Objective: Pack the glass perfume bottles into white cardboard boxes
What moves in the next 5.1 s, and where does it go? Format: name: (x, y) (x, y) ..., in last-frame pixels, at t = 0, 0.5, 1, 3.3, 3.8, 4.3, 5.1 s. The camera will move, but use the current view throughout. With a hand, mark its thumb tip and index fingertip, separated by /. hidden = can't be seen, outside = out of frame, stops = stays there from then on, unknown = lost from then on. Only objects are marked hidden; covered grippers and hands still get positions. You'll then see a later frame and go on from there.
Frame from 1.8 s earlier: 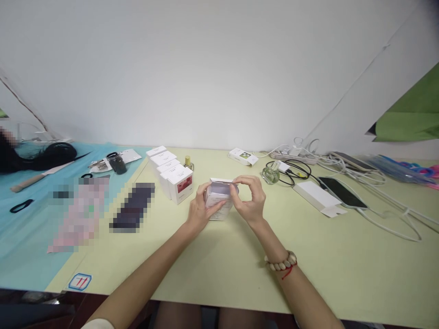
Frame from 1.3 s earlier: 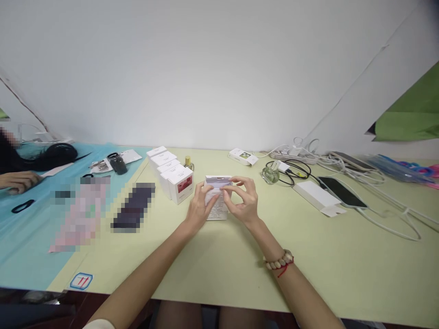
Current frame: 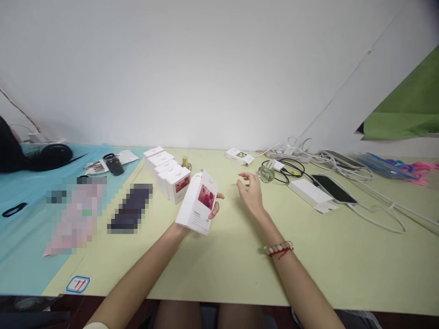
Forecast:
flat white box with red flower picture: (198, 203) (201, 214) (204, 214) (227, 215) (243, 204) (248, 198) (255, 188)
left hand: (197, 183)/(222, 201) (201, 190)/(226, 209) (208, 195)/(226, 216) (221, 214)/(229, 226) (217, 195)/(207, 191) (232, 208)/(224, 189) (184, 186)/(166, 178)
right hand: (240, 183)/(240, 177) (225, 191)/(228, 181) (262, 177)/(279, 167) unknown

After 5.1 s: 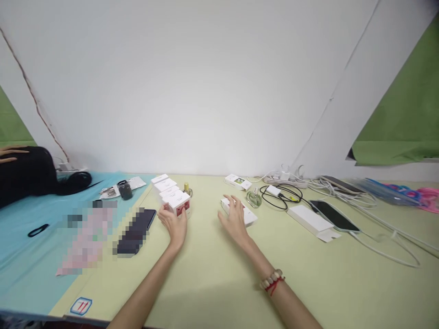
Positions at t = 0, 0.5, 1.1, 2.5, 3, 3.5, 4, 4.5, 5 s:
white perfume box with red picture: (179, 205) (190, 205) (211, 207) (222, 200) stops
white perfume box with green picture: (171, 196) (171, 196) (171, 196) (205, 218) (205, 218) (201, 215) (202, 216) (204, 216) (202, 212)
left hand: (184, 209)/(169, 203) (189, 216)/(180, 208) (199, 218)/(198, 208) (211, 229)/(200, 208) (207, 227)/(197, 205) (205, 226)/(193, 204) (204, 228)/(197, 205) (205, 229)/(197, 205) (206, 226)/(193, 203)
right hand: (223, 213)/(226, 197) (205, 232)/(211, 206) (213, 214)/(222, 201) (206, 218)/(203, 208) (212, 221)/(212, 202) (206, 224)/(200, 217) (202, 227)/(199, 219) (204, 225)/(203, 218) (205, 222)/(202, 214)

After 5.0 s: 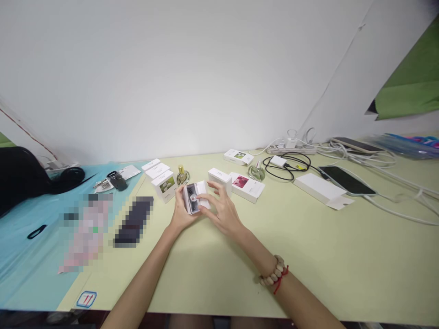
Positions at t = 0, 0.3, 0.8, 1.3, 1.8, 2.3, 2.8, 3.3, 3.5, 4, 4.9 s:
white perfume box with green picture: (195, 197) (194, 195) (204, 205) stops
left hand: (204, 209)/(187, 188) (204, 205)/(183, 185) (205, 206)/(202, 196) (205, 207)/(201, 203) (202, 207)/(200, 200) (198, 204)/(203, 200) (197, 203)/(202, 200) (201, 206)/(202, 206) (204, 208)/(204, 204) (205, 208)/(204, 202) (208, 210)/(205, 206)
right hand: (201, 207)/(197, 199) (203, 206)/(195, 196) (213, 194)/(207, 186) (212, 199)/(205, 194) (212, 200)/(206, 197) (209, 203)/(207, 203) (210, 200)/(207, 198) (213, 195)/(207, 190) (213, 195)/(208, 191) (212, 196)/(208, 192) (211, 199)/(204, 196)

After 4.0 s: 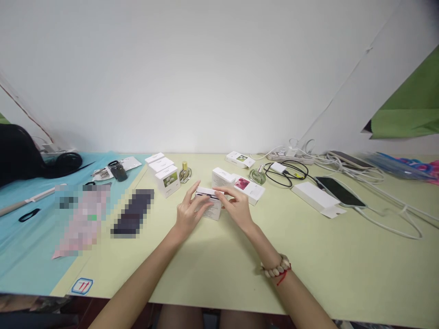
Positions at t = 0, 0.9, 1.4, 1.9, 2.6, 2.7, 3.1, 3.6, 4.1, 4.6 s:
white perfume box with green picture: (209, 203) (207, 203) (209, 202) (211, 203) (215, 191) (217, 190) (220, 182) stops
white perfume box with green picture: (168, 180) (168, 180) (168, 180) (168, 180) (169, 178) (169, 179) (204, 201) (208, 204) (202, 200) (204, 203)
right hand: (218, 194)/(213, 190) (217, 197)/(209, 194) (217, 199)/(208, 196) (217, 199)/(212, 186) (217, 194)/(219, 182) (219, 193)/(221, 181) (209, 200)/(206, 192) (208, 208)/(202, 190) (215, 202)/(210, 183) (208, 207)/(205, 204)

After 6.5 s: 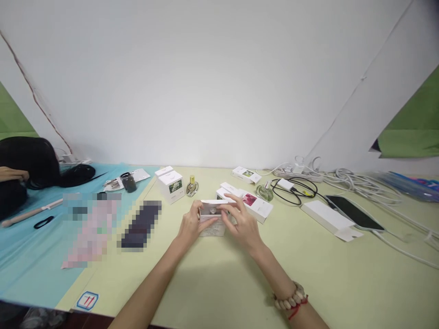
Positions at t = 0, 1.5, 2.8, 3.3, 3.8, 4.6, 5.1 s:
left hand: (214, 218)/(205, 208) (202, 213)/(205, 211) (211, 214)/(217, 210) (212, 218)/(213, 215) (216, 220)/(213, 213) (224, 231)/(207, 198) (196, 209)/(189, 194)
right hand: (224, 213)/(218, 208) (230, 211)/(226, 207) (227, 209)/(222, 206) (224, 211)/(220, 208) (222, 212)/(219, 209) (219, 220)/(212, 213) (215, 224)/(215, 205)

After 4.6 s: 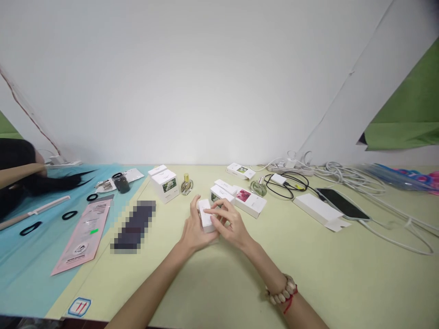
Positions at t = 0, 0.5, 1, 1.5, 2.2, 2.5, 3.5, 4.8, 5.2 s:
white perfume box with green picture: (206, 216) (209, 219) (217, 209) (213, 207) (215, 200) stops
white perfume box with dark picture: (167, 185) (167, 185) (167, 184) (169, 188) (201, 208) (196, 208) (203, 218) (203, 220) (197, 209)
left hand: (218, 228)/(201, 195) (190, 207)/(182, 193) (170, 195)/(158, 188) (177, 198)/(159, 189) (206, 222)/(198, 200) unknown
right hand: (213, 217)/(205, 210) (209, 221)/(209, 202) (218, 211)/(212, 202) (217, 215)/(213, 213) (205, 219)/(206, 203) (204, 221)/(206, 215) (205, 225)/(200, 216) (213, 217)/(209, 211) (216, 212)/(211, 207)

